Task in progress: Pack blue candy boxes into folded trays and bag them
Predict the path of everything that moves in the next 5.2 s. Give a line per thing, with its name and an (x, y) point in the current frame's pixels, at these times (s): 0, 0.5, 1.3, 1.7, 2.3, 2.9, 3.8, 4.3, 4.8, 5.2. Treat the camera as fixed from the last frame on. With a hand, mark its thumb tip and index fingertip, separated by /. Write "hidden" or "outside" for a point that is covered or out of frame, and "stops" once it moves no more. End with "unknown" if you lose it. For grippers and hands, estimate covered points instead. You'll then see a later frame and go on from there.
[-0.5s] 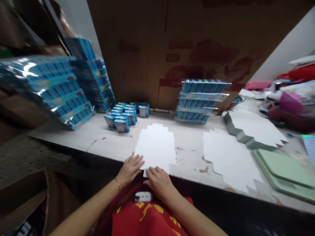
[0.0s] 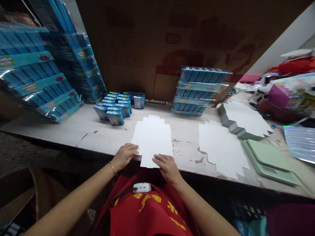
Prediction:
white and blue cardboard tray: (153, 140) (155, 143) (151, 137) (151, 135) (149, 132) (149, 133) (147, 134) (149, 134) (152, 137) (149, 143)
left hand: (136, 153)/(140, 153) (143, 153)/(141, 156) (150, 154)/(149, 157) (151, 152)/(149, 155) (149, 148)/(148, 149) (149, 154)/(148, 155) (139, 147)/(142, 152) (140, 150)/(141, 146) (138, 148)/(135, 142) (139, 130)/(135, 125)
right hand: (159, 165)/(152, 159) (163, 167)/(159, 160) (154, 166)/(152, 155) (159, 157)/(152, 151) (158, 155)/(154, 149) (157, 152)/(157, 154) (151, 154)/(150, 156) (149, 156)/(150, 156) (147, 158)/(148, 157) (150, 166)/(146, 161)

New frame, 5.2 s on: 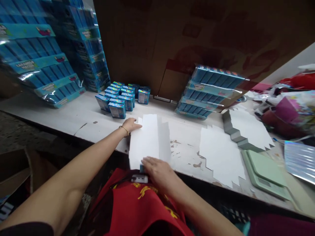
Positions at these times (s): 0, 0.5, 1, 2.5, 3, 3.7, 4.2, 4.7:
white and blue cardboard tray: (150, 141) (150, 146) (151, 140) (150, 134) (150, 133) (150, 134) (149, 135) (145, 132)
left hand: (140, 126)/(136, 120) (132, 136)/(135, 128) (141, 158)/(144, 162) (153, 154)/(145, 159) (146, 153)/(145, 153) (145, 157)/(144, 158) (146, 157)/(145, 161) (137, 140)/(135, 131)
right hand: (149, 166)/(145, 160) (167, 170)/(160, 165) (158, 161)/(153, 162) (157, 156)/(156, 159) (155, 155)/(152, 152) (153, 157)/(153, 159) (151, 159)/(151, 160) (148, 151)/(146, 152)

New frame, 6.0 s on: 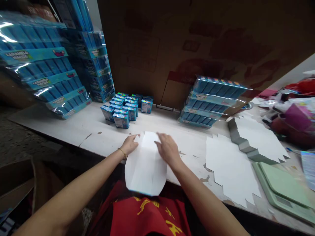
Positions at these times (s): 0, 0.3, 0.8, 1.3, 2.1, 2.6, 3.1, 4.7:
white and blue cardboard tray: (146, 165) (144, 170) (144, 170) (144, 170) (145, 173) (144, 173) (144, 174) (146, 142)
left hand: (137, 145)/(141, 138) (136, 149)/(141, 141) (143, 142)/(143, 136) (144, 136)/(144, 140) (147, 140)/(144, 145) (143, 145)/(145, 144) (141, 145)/(144, 143) (144, 157)/(147, 147)
right hand: (156, 146)/(156, 141) (159, 145)/(154, 143) (154, 145)/(155, 136) (155, 143)/(155, 143) (153, 140)/(151, 143) (149, 149)/(147, 145) (151, 149)/(150, 147) (165, 146)/(165, 147)

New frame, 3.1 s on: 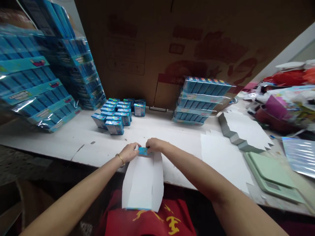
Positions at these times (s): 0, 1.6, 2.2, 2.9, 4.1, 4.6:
white and blue cardboard tray: (143, 180) (142, 147) (143, 147) (142, 155) (144, 155) (140, 148)
left hand: (137, 151)/(141, 148) (141, 163)/(143, 152) (141, 158)/(137, 159) (135, 145)/(137, 143) (137, 151)/(138, 148) (133, 151)/(131, 140)
right hand: (148, 153)/(147, 152) (162, 149)/(162, 149) (151, 159)/(152, 158) (155, 147)/(150, 145) (152, 149)/(155, 135) (137, 112)/(138, 95)

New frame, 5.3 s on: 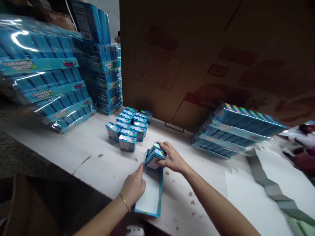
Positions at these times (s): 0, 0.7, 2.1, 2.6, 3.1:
pair of blue candy boxes: (139, 131) (138, 130) (156, 142) (156, 171) (161, 178)
pair of blue candy boxes: (128, 140) (127, 141) (125, 147) (128, 191) (155, 195)
left hand: (141, 180)/(143, 163) (127, 147)/(116, 132) (128, 153)/(122, 140) (130, 213)/(124, 177) (163, 221)/(153, 180)
right hand: (157, 162)/(156, 142) (128, 140)/(135, 126) (159, 152)/(158, 123) (161, 186)/(156, 161) (164, 217)/(167, 188)

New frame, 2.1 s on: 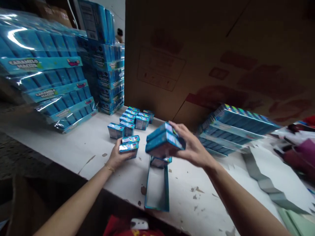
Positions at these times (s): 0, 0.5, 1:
pair of blue candy boxes: (164, 141) (162, 169) (169, 175)
pair of blue candy boxes: (129, 146) (136, 188) (163, 191)
left hand: (134, 152)/(127, 139) (141, 208)/(134, 174) (172, 215)/(161, 177)
right hand: (168, 150)/(166, 123) (167, 183)/(162, 159) (173, 211)/(176, 183)

